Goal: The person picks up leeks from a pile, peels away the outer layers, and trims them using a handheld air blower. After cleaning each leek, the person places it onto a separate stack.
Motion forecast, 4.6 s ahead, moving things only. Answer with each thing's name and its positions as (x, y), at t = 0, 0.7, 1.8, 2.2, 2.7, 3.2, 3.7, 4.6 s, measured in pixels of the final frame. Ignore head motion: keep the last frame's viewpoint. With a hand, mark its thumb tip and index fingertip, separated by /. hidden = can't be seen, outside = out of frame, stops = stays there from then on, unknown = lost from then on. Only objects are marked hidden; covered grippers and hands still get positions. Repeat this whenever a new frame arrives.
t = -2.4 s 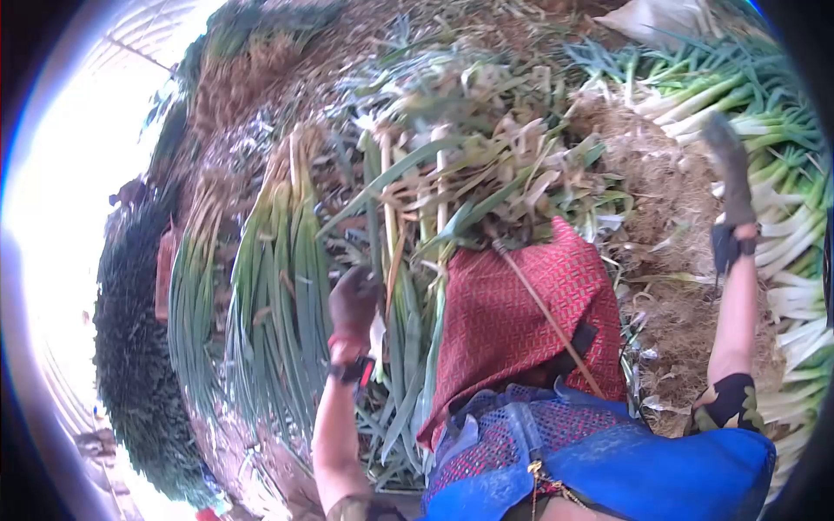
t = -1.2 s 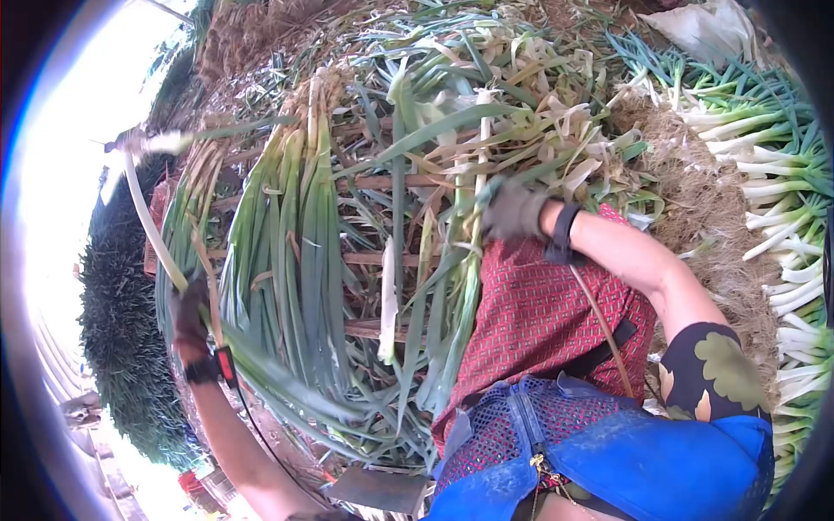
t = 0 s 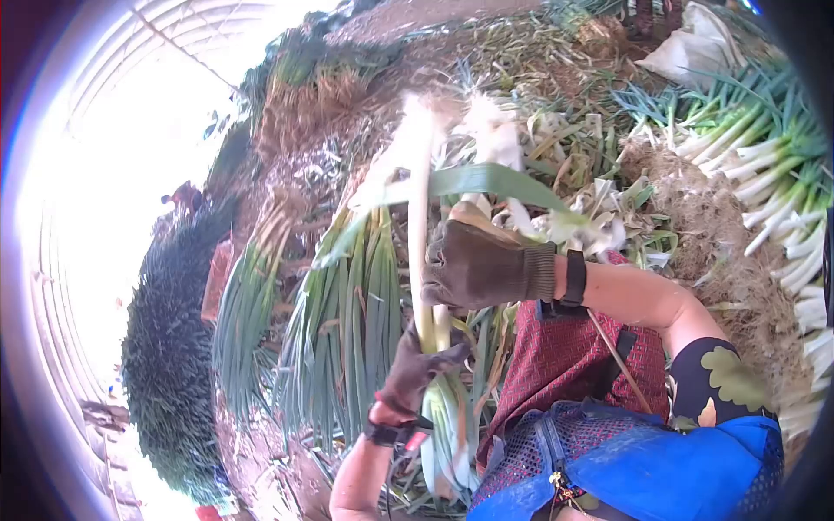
handheld air blower gun: (557, 270) (557, 270) (557, 270) (557, 270) (557, 270) (557, 270) (557, 270) (582, 264)
long leek: (424, 319) (451, 366) (442, 417) (508, 356) (594, 236) (785, 89) hidden hidden
long leek: (443, 323) (476, 361) (464, 419) (530, 364) (613, 256) hidden hidden hidden
left hand: (451, 349)/(445, 319) (488, 409)/(485, 376) (466, 453)/(473, 433) (512, 398)/(518, 387) (527, 375)/(528, 356) (487, 349)/(484, 335) (459, 372)/(456, 360) (483, 378)/(481, 366)
right hand: (457, 296)/(450, 287) (557, 149)/(557, 144) (599, 152)/(601, 139) (545, 345)/(525, 333) (632, 235)/(639, 224) (774, 115)/(773, 120) (674, 262)/(673, 243) (579, 277)/(582, 279)

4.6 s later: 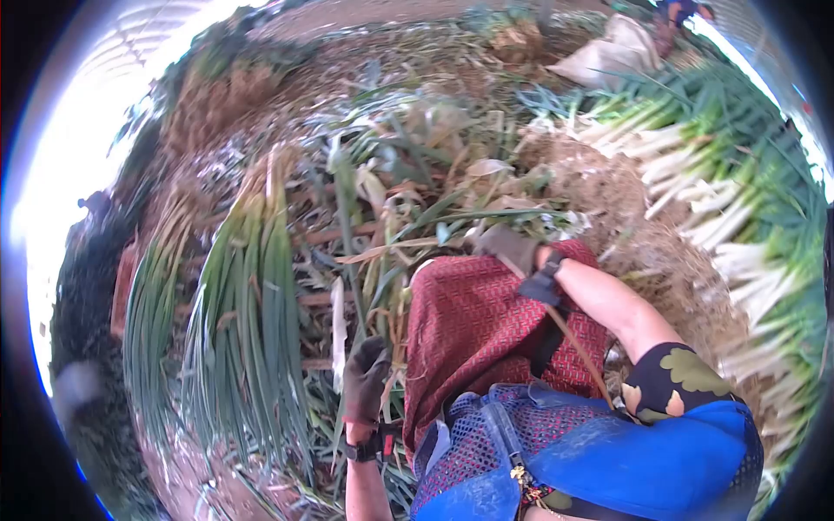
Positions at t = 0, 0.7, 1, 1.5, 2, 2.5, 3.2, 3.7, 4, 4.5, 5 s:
handheld air blower gun: (480, 245) (360, 278) (348, 248) (411, 295) (411, 187) (367, 174) (379, 174) (375, 221) (372, 273) (353, 269) (325, 239)
bunch of unpeeled leeks: (248, 293) (248, 293) (248, 293) (248, 293) (248, 293) (262, 269) (287, 268) (296, 266) stops
slender leek: hidden hidden hidden hidden hidden hidden hidden (298, 233) (317, 271) (312, 287) (307, 274)
left hand: (385, 354)/(382, 342) (432, 256)/(432, 229) (474, 323)/(473, 293) (530, 382)/(530, 370) (226, 275)/(194, 261) (217, 240)/(211, 251) (275, 259)/(259, 259) (312, 261)/(297, 264) (333, 290)/(337, 291) (324, 308)/(310, 309) (327, 296)/(302, 291)
right hand: (475, 247)/(479, 250) (492, 295)/(463, 286) (490, 323)/(485, 273) (441, 359)/(413, 317) (448, 234)/(427, 222) (401, 226)/(393, 217) (401, 222)/(388, 212) (399, 266)/(389, 221) (408, 310)/(388, 262) (378, 290)/(369, 258) (345, 249)/(337, 225)

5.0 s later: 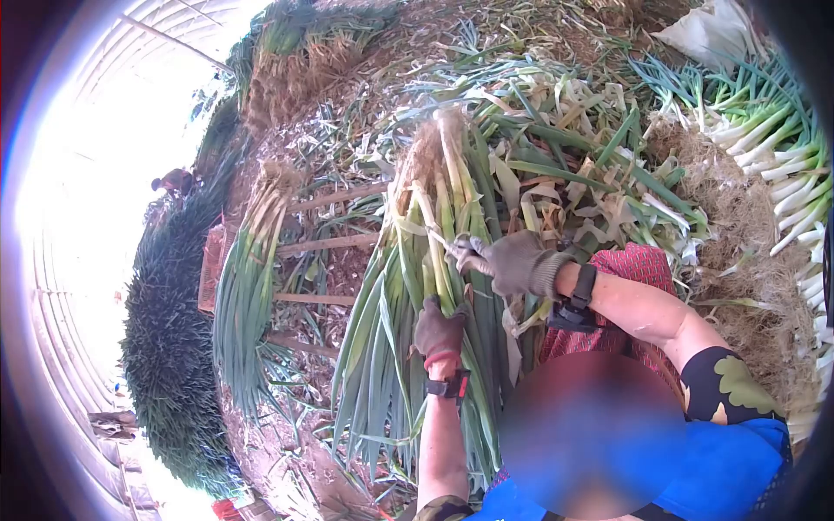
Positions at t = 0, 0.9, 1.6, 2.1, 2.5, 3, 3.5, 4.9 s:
handheld air blower gun: (469, 255) (577, 190) (568, 258) (526, 228) (531, 234) (531, 215) (523, 207) (562, 194)
slender leek: (442, 287) (404, 186) (562, 330) (560, 323) stops
thick leek: hidden hidden (503, 233) (485, 212) (488, 198) (488, 205) (524, 263) (545, 225)
left hand: (463, 309)/(434, 301) (418, 205)/(405, 195) (554, 298)/(541, 284) (495, 236)/(475, 225) (495, 231)/(481, 225) (490, 237)/(481, 230) (513, 295)/(509, 283) (539, 248)/(536, 232)
right hand: (493, 268)/(481, 236) (586, 258)/(577, 189) (589, 292)/(582, 240) (550, 260)/(535, 220) (555, 259)/(542, 221) (555, 239)/(543, 199) (534, 222)/(535, 200) (575, 227)/(577, 180)

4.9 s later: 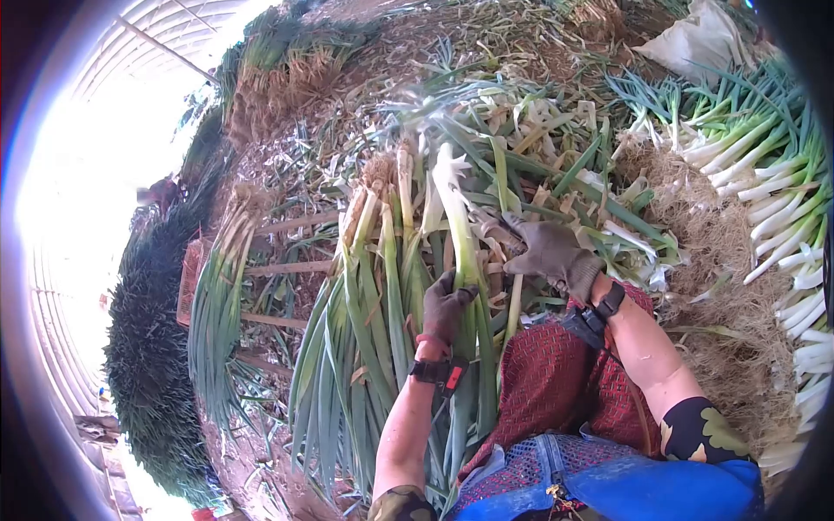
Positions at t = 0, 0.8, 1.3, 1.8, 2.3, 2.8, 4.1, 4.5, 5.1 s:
handheld air blower gun: (495, 231) (478, 231) (435, 282) (437, 261) (435, 258) (464, 285) (462, 256) (460, 259) (447, 250)
green and white leek: hidden (389, 260) (388, 277) (399, 287) (409, 305) (375, 270) (426, 254) (417, 286) (423, 293)
green and white leek: hidden hidden hidden hidden hidden (385, 267) (412, 253) (401, 285) (407, 293)
left hand: (471, 286)/(470, 269) (482, 280)/(465, 274) (404, 288)/(383, 278) (416, 309)/(396, 301) (425, 331)/(416, 321) (391, 286)/(386, 277) (429, 277)/(423, 272) (422, 307)/(421, 299) (429, 320)/(428, 310)
right hand: (506, 266)/(515, 213) (491, 254)/(492, 208) (464, 309)/(450, 262) (464, 293)/(452, 249) (454, 280)/(457, 253) (488, 306)/(477, 265) (476, 270)/(480, 250) (474, 278)/(476, 250) (465, 270)/(460, 230)

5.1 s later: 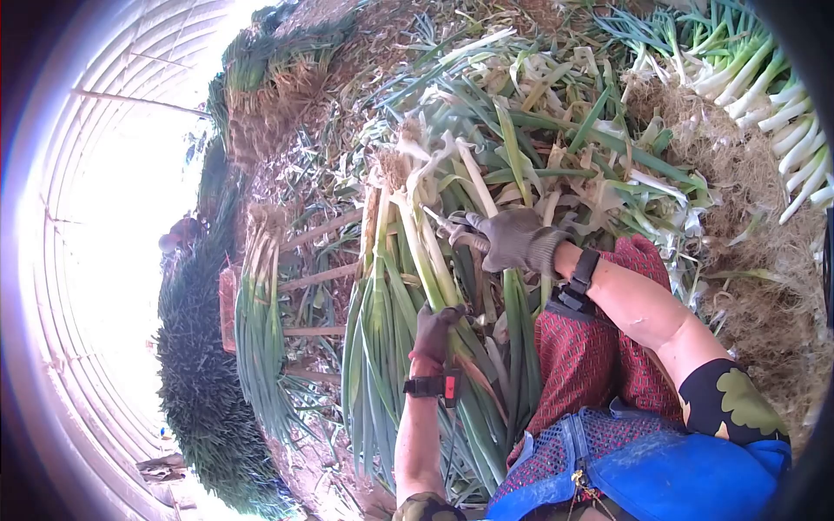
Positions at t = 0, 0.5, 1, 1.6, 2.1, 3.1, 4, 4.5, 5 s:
handheld air blower gun: (467, 234) (464, 236) (437, 269) (441, 280) (446, 278) (453, 256) (452, 226) (449, 283) (447, 293)
green and white leek: (447, 287) (467, 230) (465, 246) stops
green and white leek: (431, 289) (447, 229) (431, 258) stops
leafy leek: hidden (369, 252) (369, 266) (381, 265) (380, 259) (424, 295) (448, 251) stops
left hand: (461, 309)/(459, 299) (489, 256)/(482, 250) (383, 276)/(365, 273) (389, 284)/(385, 283) (381, 273)/(367, 278) (442, 303)/(431, 306) (411, 261)/(399, 257) (401, 279)/(390, 281) (414, 287)/(392, 283)
right hand: (489, 252)/(476, 210) (492, 270)/(476, 222) (475, 296)/(449, 251) (478, 308)/(460, 269) (485, 298)/(461, 258) (485, 280)/(465, 232) (482, 265)/(463, 209) (487, 302)/(463, 261) (485, 307)/(472, 275)

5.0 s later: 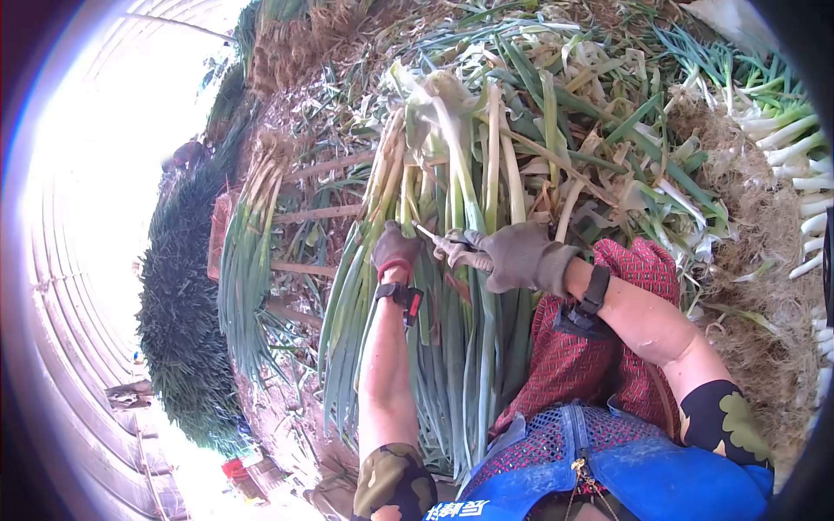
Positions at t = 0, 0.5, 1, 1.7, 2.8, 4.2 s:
handheld air blower gun: (459, 251) (469, 242) (472, 246) (461, 239) (449, 254) (442, 273)
long-stemmed leek: (405, 221) (411, 240) (427, 299) (432, 337) (485, 239) (485, 239)
unpeeled leek: hidden hidden hidden (361, 247) (364, 238) (372, 234)
left hand: (421, 239)/(398, 231) (428, 267)/(403, 257) (451, 331)/(423, 323) (455, 350)/(444, 342) (382, 268)/(364, 251) (375, 248)/(373, 255)
right hand: (496, 274)/(487, 238) (491, 268)/(486, 231) (500, 280)/(486, 234) (491, 272)/(481, 214) (489, 288)/(471, 233) (472, 289)/(460, 249)

